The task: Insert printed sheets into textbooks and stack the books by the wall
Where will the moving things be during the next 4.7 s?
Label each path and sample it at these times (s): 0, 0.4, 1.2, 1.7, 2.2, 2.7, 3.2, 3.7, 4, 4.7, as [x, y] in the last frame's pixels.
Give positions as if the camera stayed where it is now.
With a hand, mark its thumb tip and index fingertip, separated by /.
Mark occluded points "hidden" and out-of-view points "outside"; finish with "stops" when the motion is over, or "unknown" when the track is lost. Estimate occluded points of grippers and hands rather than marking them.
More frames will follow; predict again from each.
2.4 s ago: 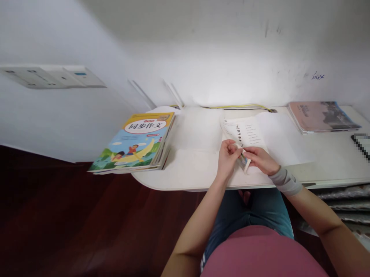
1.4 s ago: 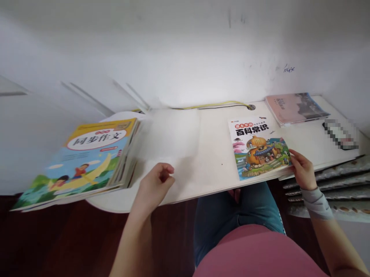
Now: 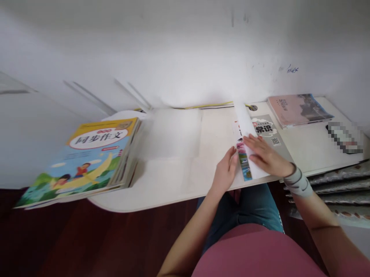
white encyclopedia book with pumpkin illustration: [263, 148] [261, 146] [258, 147] [259, 147] [260, 147] [259, 146] [256, 149] stops
clear plastic book cover: [225, 148] [208, 151] [203, 154] stops
left hand: [235, 157]/[234, 146] [222, 169]/[217, 157] [217, 171]/[217, 158] [214, 168]/[217, 157] [218, 160]/[212, 149] [206, 161]/[209, 147] [218, 164]/[216, 154] [207, 166]/[214, 153] [206, 167]/[213, 154] [209, 164]/[216, 155]
right hand: [251, 157]/[242, 140] [229, 161]/[225, 152] [221, 149]/[216, 136] [227, 145]/[229, 133] [227, 145]/[229, 134] [226, 146]/[228, 137] [222, 156]/[218, 146] [225, 180]/[219, 176] [223, 178]/[217, 173] [223, 181]/[212, 187]

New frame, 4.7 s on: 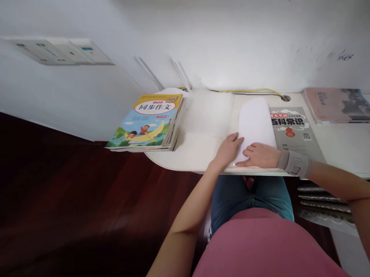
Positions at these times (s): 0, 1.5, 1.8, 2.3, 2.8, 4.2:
white encyclopedia book with pumpkin illustration: [283, 137] [281, 140] [281, 139] [280, 140] [279, 140] [268, 139]
clear plastic book cover: [230, 135] [240, 137] [241, 138] [239, 138] [238, 139] [230, 138]
left hand: [236, 144]/[242, 138] [257, 157]/[255, 143] [266, 159]/[258, 137] [261, 162]/[254, 141] [259, 163]/[254, 143] [242, 143]/[238, 128]
right hand: [248, 161]/[237, 165] [263, 129]/[263, 115] [262, 130]/[263, 114] [262, 131]/[261, 116] [263, 131]/[261, 118] [250, 131]/[251, 118]

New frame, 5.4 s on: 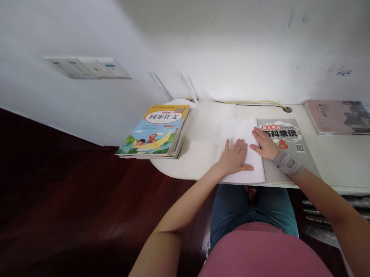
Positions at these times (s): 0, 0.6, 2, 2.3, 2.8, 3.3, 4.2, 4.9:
white encyclopedia book with pumpkin illustration: [268, 149] [266, 150] [273, 149] [290, 151] [283, 152] [273, 154] [275, 156] [278, 154]
clear plastic book cover: [232, 149] [231, 150] [228, 151] [256, 135] [283, 152] [273, 154] [276, 153] [280, 149]
left hand: [253, 167]/[247, 145] [256, 170]/[248, 148] [219, 146]/[209, 132] [255, 118]/[245, 98] [281, 149]/[276, 136] [279, 173]/[274, 156] [250, 125]/[247, 126] [248, 118]/[247, 112]
right hand: [250, 146]/[250, 132] [250, 146]/[251, 132] [244, 186]/[245, 160] [259, 182]/[278, 146] [313, 167]/[320, 153] [304, 136]/[309, 135] [303, 128]/[309, 139] [306, 125]/[307, 125]

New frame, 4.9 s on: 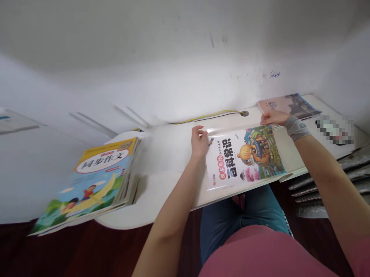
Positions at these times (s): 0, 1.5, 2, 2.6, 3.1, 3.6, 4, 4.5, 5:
left hand: [206, 134]/[203, 128] [234, 140]/[228, 133] [228, 144]/[222, 137] [207, 144]/[208, 144] [208, 135]/[201, 124] [234, 128]/[236, 132] [211, 135]/[212, 141] [213, 140]/[211, 139] [221, 145]/[217, 138]
right hand: [259, 125]/[262, 124] [254, 133]/[255, 126] [261, 136]/[262, 129] [249, 138]/[245, 133] [241, 130]/[243, 133] [239, 131]/[239, 130] [243, 127]/[247, 129] [260, 128]/[262, 126] [253, 143]/[253, 132]

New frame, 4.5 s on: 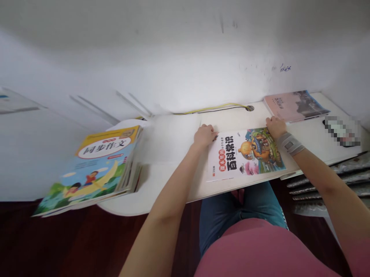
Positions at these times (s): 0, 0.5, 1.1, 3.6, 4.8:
white encyclopedia book with pumpkin illustration: [245, 153] [243, 154] [244, 155] [300, 106] [284, 112]
clear plastic book cover: [245, 153] [243, 154] [244, 155] [300, 106] [284, 112]
left hand: [216, 133]/[214, 132] [224, 139]/[220, 132] [215, 128]/[215, 132] unknown
right hand: [265, 125]/[266, 123] [256, 139]/[257, 128] [255, 139]/[257, 129] [301, 112]/[301, 117] [215, 163]/[212, 154]

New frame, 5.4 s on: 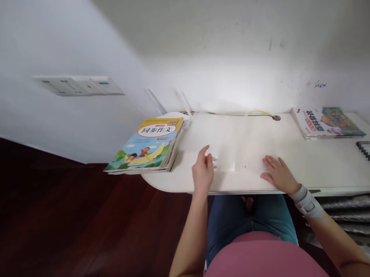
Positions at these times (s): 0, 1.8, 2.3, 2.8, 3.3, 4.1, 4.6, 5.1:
yellow and blue composition textbook: [148, 143] [135, 118] [218, 134] [236, 150] [236, 151] [241, 149] [247, 150] [249, 147]
clear plastic book cover: [228, 146] [256, 148] [256, 148] [256, 148] [256, 148] [256, 148] hidden hidden
left hand: [211, 156]/[209, 147] [129, 140]/[125, 139] [197, 146]/[195, 138] [218, 160]/[218, 154] [222, 164]/[216, 158] [257, 163]/[258, 144] [266, 168]/[275, 153] [258, 177]/[245, 153]
right hand: [262, 176]/[262, 161] [283, 174]/[284, 163] [282, 172]/[283, 162] [282, 172]/[283, 162] [282, 173]/[283, 162] [283, 171]/[282, 162] [281, 162]/[278, 157] [280, 154]/[277, 157]

